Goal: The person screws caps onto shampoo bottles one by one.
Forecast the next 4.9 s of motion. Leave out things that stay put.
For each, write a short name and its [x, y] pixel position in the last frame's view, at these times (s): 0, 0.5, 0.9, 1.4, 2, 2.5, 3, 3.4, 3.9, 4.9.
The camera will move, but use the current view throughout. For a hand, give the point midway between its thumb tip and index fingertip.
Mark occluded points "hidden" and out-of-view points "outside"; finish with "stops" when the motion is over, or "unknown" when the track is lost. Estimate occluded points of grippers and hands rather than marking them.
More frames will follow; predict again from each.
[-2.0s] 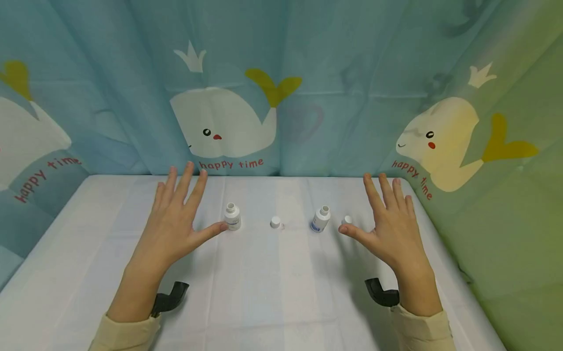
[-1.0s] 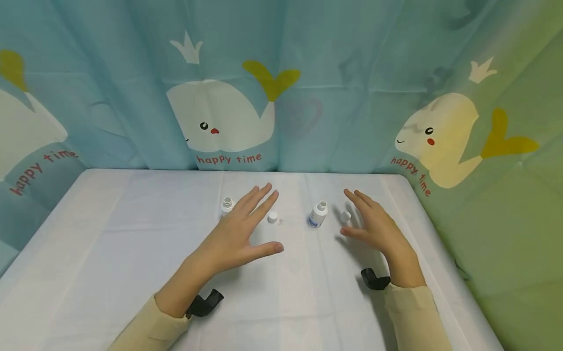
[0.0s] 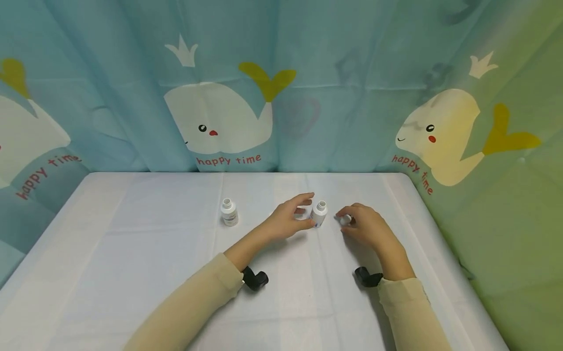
white bottle with blue label: [318, 214] [318, 213] [316, 214] [296, 217] [293, 232] stops
small white cap: [345, 218] [343, 216] [340, 205] [328, 206] [309, 220] stops
left hand: [315, 209] [322, 211] [318, 212] [302, 219] [302, 233] stops
right hand: [341, 224] [342, 218] [338, 208] [329, 213] [308, 223] [307, 225] [303, 228] stops

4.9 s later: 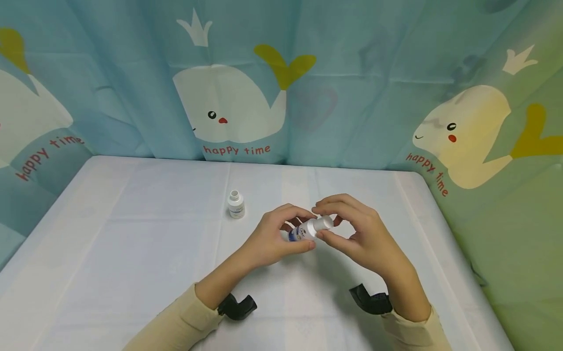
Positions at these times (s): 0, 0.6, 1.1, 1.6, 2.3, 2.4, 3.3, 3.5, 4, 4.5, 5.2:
white bottle with blue label: [304, 231] [303, 231] [303, 231] [303, 231] [300, 230] [302, 228] [324, 213] [333, 210] [340, 212] [339, 213] [338, 218]
small white cap: [324, 223] [323, 224] [323, 225] [323, 225] [321, 225] [322, 223] [334, 201] [339, 199] [344, 202] [342, 205] [342, 206]
left hand: [315, 233] [315, 232] [316, 233] [315, 232] [314, 231] [315, 230] [326, 209] [333, 206] [340, 208] [334, 208] [254, 170]
right hand: [316, 227] [316, 227] [318, 230] [317, 231] [317, 230] [317, 228] [327, 213] [333, 210] [338, 210] [339, 211] [331, 204]

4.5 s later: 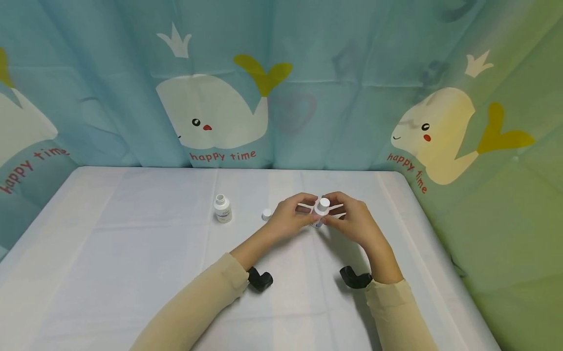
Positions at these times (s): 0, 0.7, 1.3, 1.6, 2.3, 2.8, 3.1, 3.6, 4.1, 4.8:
white bottle with pale label: [223, 209] [223, 209] [223, 209] [223, 209] [224, 211] [231, 208] [238, 218] stops
small white cap: [267, 214] [267, 214] [267, 214] [267, 214] [269, 217] [265, 207] [254, 209] [254, 212] stops
left hand: [318, 208] [237, 173] [206, 185] [216, 194] [226, 209] [235, 208] [245, 218] [247, 222] stops
right hand: [323, 210] [312, 203] [270, 212] [259, 217] [268, 222] [262, 208] [256, 208] [253, 212] [249, 214] [248, 218]

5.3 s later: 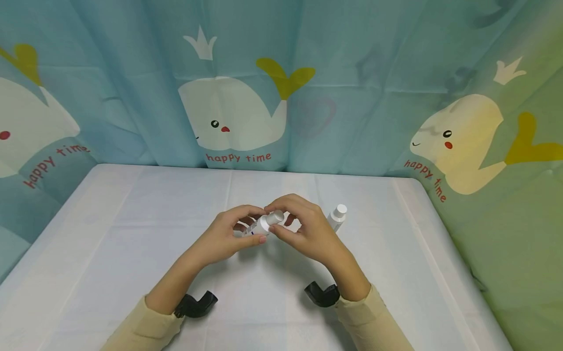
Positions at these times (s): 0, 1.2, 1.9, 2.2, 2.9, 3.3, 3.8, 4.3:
white bottle with pale label: [259, 227] [259, 227] [256, 225] [256, 225] [257, 225] [257, 225] [256, 222] [249, 211]
small white cap: [274, 218] [276, 218] [273, 216] [273, 218] [276, 217] [275, 217] [277, 217] [261, 202]
left hand: [266, 228] [267, 227] [265, 224] [265, 225] [266, 225] [265, 225] [265, 222] [254, 211]

